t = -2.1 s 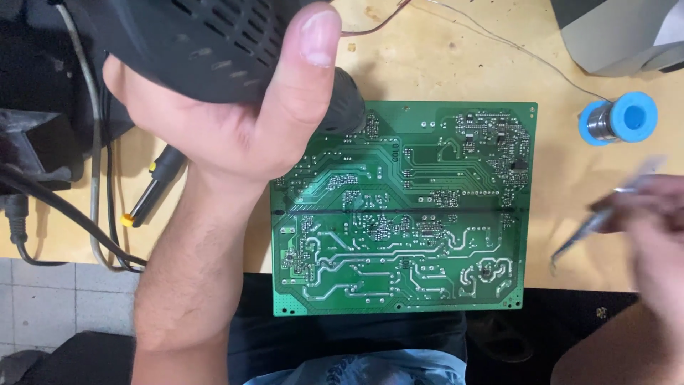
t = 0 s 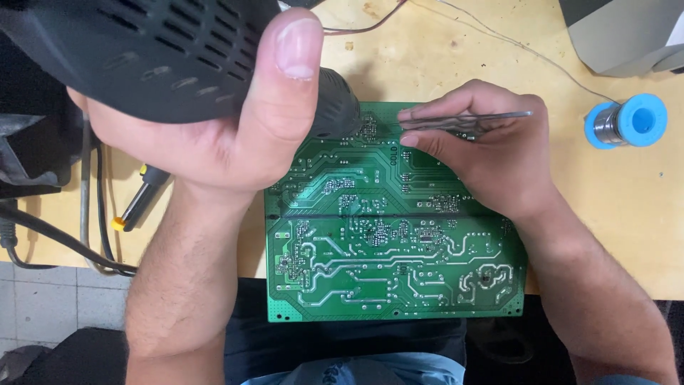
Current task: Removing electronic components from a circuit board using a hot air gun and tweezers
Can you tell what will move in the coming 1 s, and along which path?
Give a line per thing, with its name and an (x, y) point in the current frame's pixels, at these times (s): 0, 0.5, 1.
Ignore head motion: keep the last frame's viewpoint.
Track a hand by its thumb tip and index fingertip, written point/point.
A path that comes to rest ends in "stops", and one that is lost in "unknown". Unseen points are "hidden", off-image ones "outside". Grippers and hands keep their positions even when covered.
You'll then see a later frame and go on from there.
metal tweezers: (462, 121) (462, 124) (491, 101)
right hand: (402, 140)/(417, 119) (402, 139)/(415, 121) (418, 114)/(440, 98)

